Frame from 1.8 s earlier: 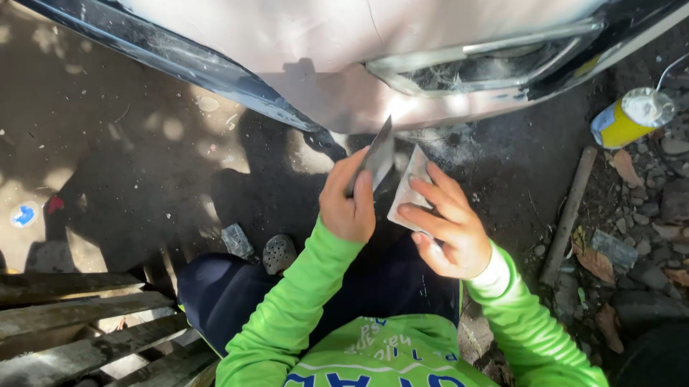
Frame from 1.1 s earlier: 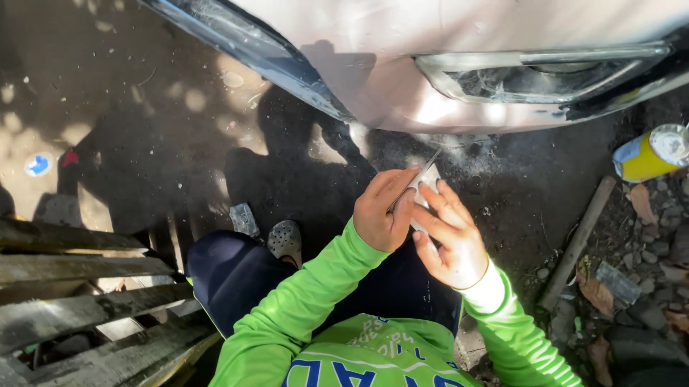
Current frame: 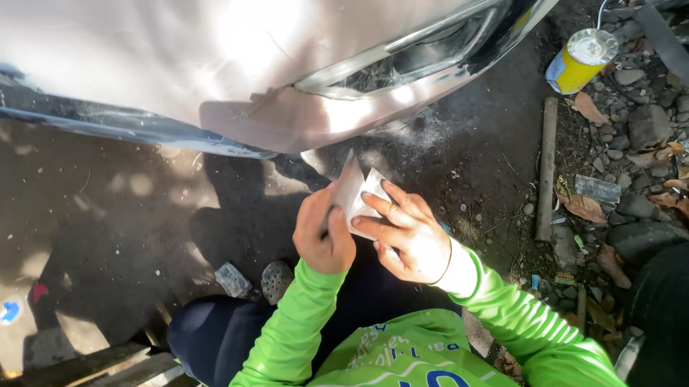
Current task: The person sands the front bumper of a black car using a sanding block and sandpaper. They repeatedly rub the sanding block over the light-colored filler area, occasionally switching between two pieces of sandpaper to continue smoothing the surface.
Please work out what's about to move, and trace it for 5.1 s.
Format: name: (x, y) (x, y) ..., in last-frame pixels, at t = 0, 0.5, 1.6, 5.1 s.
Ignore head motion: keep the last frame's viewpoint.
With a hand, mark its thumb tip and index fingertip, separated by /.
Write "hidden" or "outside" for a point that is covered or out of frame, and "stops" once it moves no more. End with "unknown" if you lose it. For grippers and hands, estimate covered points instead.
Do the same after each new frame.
metal putty spreader with a dab of pink filler: (344, 191) (350, 175) hidden (108, 164)
small metal putty spreader with dark grip: (371, 201) (391, 172) hidden (420, 13)
left hand: (334, 208)/(332, 186) (319, 162)/(336, 145) unknown
right hand: (385, 242)/(361, 221) (408, 227)/(390, 186) unknown

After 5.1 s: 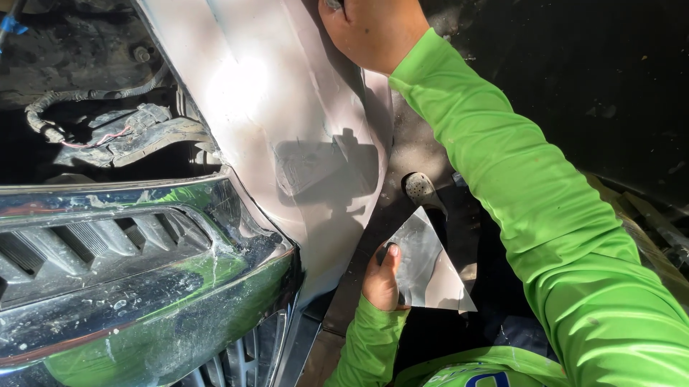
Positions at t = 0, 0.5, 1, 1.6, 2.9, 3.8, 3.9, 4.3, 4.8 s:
metal putty spreader with a dab of pink filler: (422, 267) (423, 269) (422, 272) (420, 276) (417, 280) stops
small metal putty spreader with dark grip: (333, 4) (338, 22) (336, 46) (339, 71) (360, 109) (373, 130) (375, 133) (382, 139) (385, 150)
left hand: (393, 245)/(406, 240) (393, 252)/(404, 254) (393, 253)/(405, 245) (393, 255)/(404, 245) (390, 261)/(404, 254) (389, 263)/(401, 258) (390, 262)/(402, 256) (387, 263)/(398, 262) (390, 264)/(400, 254)
right hand: (328, 1)/(337, 10) (347, 34)/(331, 13) (352, 57)/(327, 24) (346, 76)/(331, 49) (351, 131)/(352, 113) (367, 152)/(362, 141) (371, 157)/(365, 143) (374, 162)/(369, 152) (378, 173)/(372, 167)

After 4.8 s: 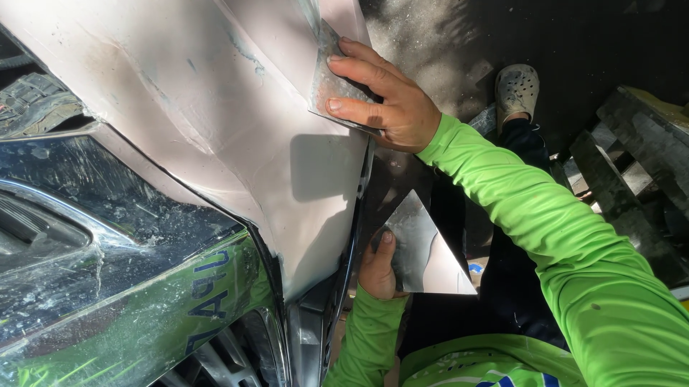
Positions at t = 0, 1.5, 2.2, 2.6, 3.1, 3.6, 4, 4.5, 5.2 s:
metal putty spreader with a dab of pink filler: (420, 249) (420, 252) (412, 250) (403, 289) (354, 300) (363, 307) (362, 306) (360, 309) (364, 364)
small metal putty spreader with dark grip: (342, 84) (361, 109) (399, 100) (413, 248) (412, 109) (384, 128) (384, 147) (383, 175) (365, 207)
left hand: (388, 233)/(399, 220) (388, 238)/(396, 224) (384, 235)/(395, 219) (365, 244)/(389, 217) (315, 271)/(345, 253) (328, 282)/(354, 245) (326, 287)/(353, 254) (323, 295)/(351, 260) (329, 347)/(238, 327)
right hand: (344, 120)/(326, 108) (358, 144)/(353, 137) (404, 131)/(394, 105) (451, 288)/(425, 280) (421, 130)/(401, 92) (391, 148)/(376, 108) (393, 168)/(378, 129) (385, 195)/(375, 154) (352, 228)/(357, 175)

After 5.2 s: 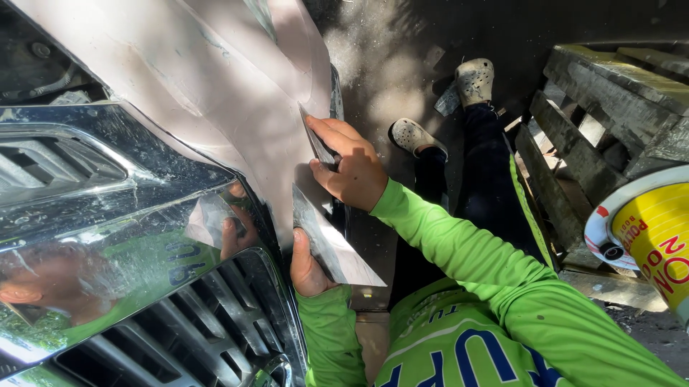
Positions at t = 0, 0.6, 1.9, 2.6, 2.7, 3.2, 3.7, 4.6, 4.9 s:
metal putty spreader with a dab of pink filler: (328, 242) (307, 212) hidden hidden hidden outside outside outside outside
small metal putty spreader with dark grip: (320, 143) (356, 218) hidden hidden hidden outside outside outside outside
left hand: (300, 230)/(232, 223) (276, 218)/(281, 186) unknown
right hand: (315, 164)/(308, 117) (374, 259)/(337, 220) unknown

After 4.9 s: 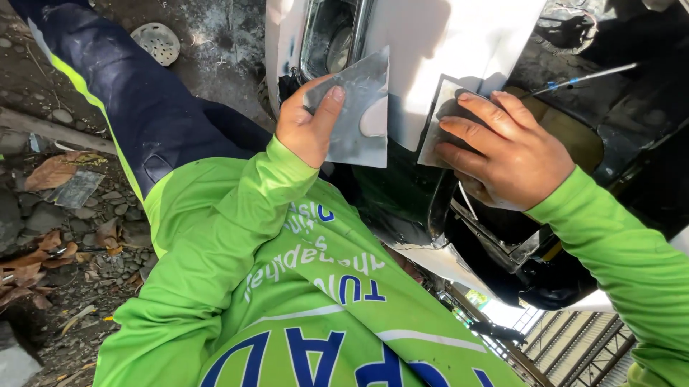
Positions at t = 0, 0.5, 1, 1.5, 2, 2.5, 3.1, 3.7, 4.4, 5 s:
metal putty spreader with a dab of pink filler: (354, 113) (358, 114) (361, 114) (363, 112) (363, 102) (362, 98) (365, 89) (365, 67) (366, 56) (364, 45)
small metal putty spreader with dark grip: (453, 126) (447, 118) (450, 115) (457, 118) (471, 67) (471, 47) (505, 43) outside outside outside
left hand: (340, 94)/(346, 81) (344, 95)/(349, 83) (349, 96)/(354, 83) (351, 92)/(355, 81) (347, 82)/(352, 71) (347, 77)/(350, 66) (348, 67)/(352, 57) (345, 43)/(353, 37) (348, 32)/(355, 23) (344, 20)/(351, 13)
right hand: (465, 173)/(443, 150) (459, 167)/(438, 143) (462, 159)/(444, 140) (480, 159)/(453, 142) (487, 123)/(469, 95) (488, 100)/(465, 76) (517, 111)/(498, 79) (518, 23)/outside (555, 28)/outside (515, 20)/outside

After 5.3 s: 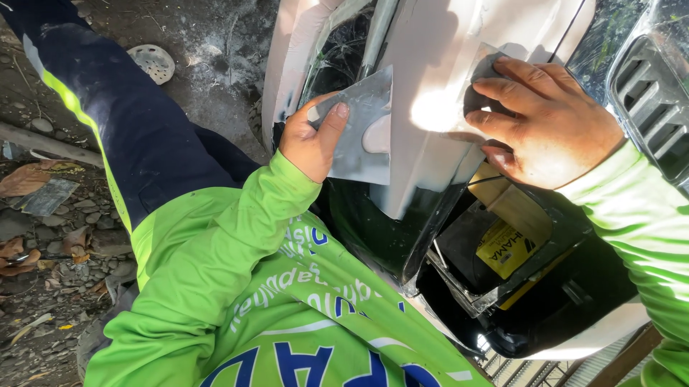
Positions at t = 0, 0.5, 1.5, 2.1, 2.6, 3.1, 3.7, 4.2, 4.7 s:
metal putty spreader with a dab of pink filler: (360, 129) (358, 122) (359, 107) (443, 78) hidden outside hidden outside outside
small metal putty spreader with dark grip: (484, 95) (492, 52) (515, 18) (469, 98) outside outside outside outside outside
left hand: (344, 110)/(351, 100) (344, 99)/(351, 90) (343, 84)/(353, 75) (416, 129)/(425, 71) unknown
right hand: (495, 149)/(474, 119) (510, 106)/(491, 78) (539, 79)/(520, 42) (447, 182)/(434, 139) outside outside outside outside outside

